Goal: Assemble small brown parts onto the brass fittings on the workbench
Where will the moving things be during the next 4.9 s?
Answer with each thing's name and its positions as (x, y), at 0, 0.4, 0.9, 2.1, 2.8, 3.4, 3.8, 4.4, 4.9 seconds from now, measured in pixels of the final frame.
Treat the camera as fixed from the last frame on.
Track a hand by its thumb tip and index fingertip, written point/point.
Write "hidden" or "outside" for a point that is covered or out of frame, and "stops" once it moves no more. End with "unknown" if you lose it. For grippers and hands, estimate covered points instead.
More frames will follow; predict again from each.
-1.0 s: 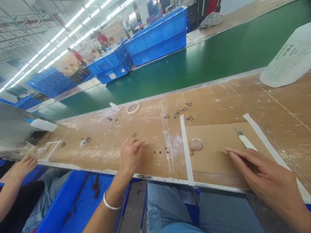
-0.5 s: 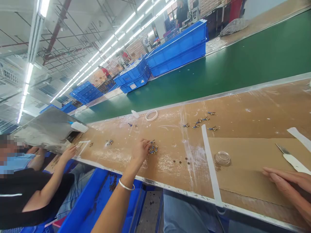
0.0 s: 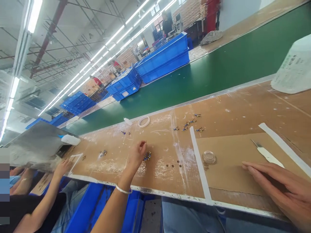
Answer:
brass fitting with dark stem: (159, 151) (179, 151) (195, 152) (204, 148) (166, 164) (167, 164) (167, 164) (168, 163) (171, 163)
left hand: (147, 144)/(148, 144) (179, 154)/(177, 152) (198, 153)/(193, 152) (204, 150)/(200, 150) (168, 162)/(165, 164) (168, 162)/(165, 166) (168, 162)/(166, 166) (168, 162)/(166, 166) (167, 162)/(168, 166)

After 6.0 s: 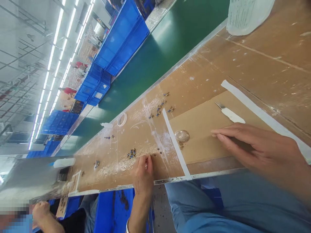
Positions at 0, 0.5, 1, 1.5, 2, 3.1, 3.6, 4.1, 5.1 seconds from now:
brass fitting with dark stem: (151, 155) (170, 197) (177, 203) (181, 206) (179, 208) (174, 204) (174, 209) (171, 202) (158, 191)
left hand: (149, 158)/(151, 159) (167, 196)/(169, 196) (175, 208)/(179, 210) (177, 212)/(182, 216) (176, 213)/(181, 218) (168, 211)/(170, 211) (166, 230)/(177, 221) (172, 207)/(172, 204) (156, 187)/(160, 188)
right hand: (225, 136)/(216, 133) (184, 197)/(174, 197) (185, 204)/(177, 206) (189, 207)/(180, 208) (188, 207)/(181, 211) (185, 200)/(174, 200) (183, 201)/(172, 203) (181, 202)/(171, 202) (189, 192)/(177, 188)

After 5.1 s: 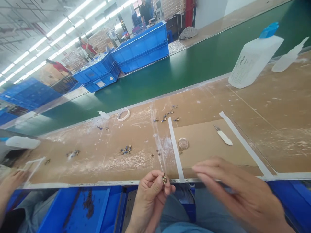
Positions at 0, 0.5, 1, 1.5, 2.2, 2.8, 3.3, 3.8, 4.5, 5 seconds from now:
brass fitting with dark stem: (165, 179) (164, 176) (174, 184) (175, 187) (174, 184) (173, 185) (174, 186) (150, 163) stops
small brown disc: hidden hidden hidden hidden hidden hidden hidden (181, 183) (174, 184) (176, 187)
tiny brass cap: hidden hidden hidden hidden hidden hidden hidden (181, 182) (173, 184) (175, 187)
left hand: (165, 175)/(165, 179) (164, 174)/(163, 175) (171, 182)/(170, 185) (174, 185)/(174, 188) (173, 182)/(173, 186) (173, 185)/(173, 187) (176, 187)/(173, 187) (151, 166)/(151, 164) (172, 188)/(175, 185) (174, 192)/(177, 193)
right hand: (203, 175)/(193, 172) (205, 170)/(197, 169) (182, 186)/(177, 182) (184, 189)/(176, 188) (182, 183)/(173, 181) (182, 186)/(174, 183) (183, 186)/(173, 181) (183, 185)/(178, 185) (182, 188)/(172, 182) (182, 189)/(173, 187)

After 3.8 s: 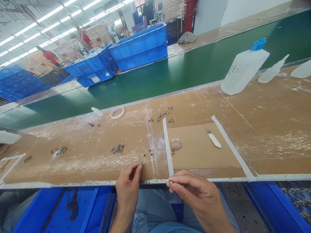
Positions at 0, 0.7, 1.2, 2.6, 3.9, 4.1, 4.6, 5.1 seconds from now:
small brown disc: (171, 183) (164, 184) (165, 188) (169, 189) (175, 186) (176, 185) (193, 164) (205, 150)
tiny brass cap: (171, 183) (163, 184) (165, 188) (169, 189) (175, 190) hidden hidden hidden
left hand: (143, 166)/(142, 164) (162, 189)/(165, 185) (163, 193)/(167, 193) (163, 195)/(170, 193) (170, 193)/(177, 194) (171, 188)/(172, 193) (171, 181)/(169, 191) (175, 181)/(172, 191)
right hand: (172, 185)/(168, 185) (171, 188)/(162, 182) (172, 189)/(163, 187) (174, 192)/(166, 191) (178, 195)/(171, 195) (184, 187)/(176, 186) (204, 151)/(199, 152) (209, 149)/(202, 148)

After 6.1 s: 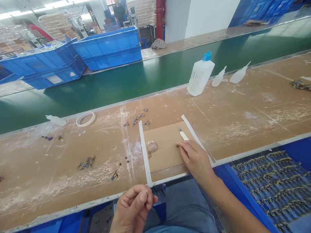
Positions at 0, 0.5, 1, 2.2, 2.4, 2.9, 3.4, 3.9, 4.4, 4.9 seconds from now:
brass fitting with dark stem: (114, 175) (114, 175) (114, 175) (114, 175) (114, 175) (114, 175) (114, 175) (116, 179) (118, 185) (121, 192)
tiny brass cap: hidden (150, 189) (149, 193) (151, 196) (151, 196) (152, 194) (158, 151) (152, 147) (149, 149) (133, 183)
left hand: (147, 189)/(147, 201) (149, 187)/(149, 197) (151, 196)/(153, 201) (149, 200)/(154, 199) (150, 201)/(155, 202) (151, 198)/(155, 200) (114, 183)/(112, 172) (115, 181)/(119, 176) (108, 185)/(111, 180) (124, 193)/(125, 188)
right hand: (182, 146)/(176, 144) (156, 194)/(148, 192) (156, 196)/(145, 194) (156, 196)/(150, 198) (156, 197)/(152, 200) (155, 194)/(153, 199) (162, 151)/(162, 156) (154, 146)/(157, 150) (151, 147)/(155, 153) (132, 182)/(137, 185)

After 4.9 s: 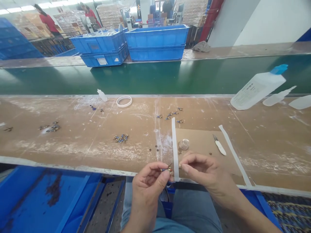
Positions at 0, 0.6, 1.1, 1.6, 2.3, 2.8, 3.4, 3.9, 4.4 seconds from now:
brass fitting with dark stem: (167, 169) (168, 169) (170, 170) (173, 173) (173, 172) (168, 167) (169, 168) (172, 169) (168, 168)
small brown disc: (210, 153) (210, 153) (210, 153) (210, 153) (210, 153) (210, 153) (210, 153) (210, 153) (192, 154)
tiny brass cap: (180, 166) (173, 170) (174, 171) (174, 176) (174, 175) (169, 170) (170, 171) (172, 171) (168, 170)
left hand: (169, 171)/(168, 168) (166, 171)/(163, 167) (169, 172)/(166, 168) (171, 175)/(169, 173) (173, 174)/(170, 173) (169, 167)/(166, 168) (167, 169)/(161, 166) (170, 173)/(163, 166) (168, 169)/(160, 166)
right hand: (182, 164)/(181, 170) (179, 170)/(176, 175) (179, 170)/(176, 178) (181, 172)/(176, 176) (179, 172)/(176, 175) (186, 169)/(179, 166) (208, 176)/(202, 168) (229, 157)/(222, 154) (215, 152)/(210, 150)

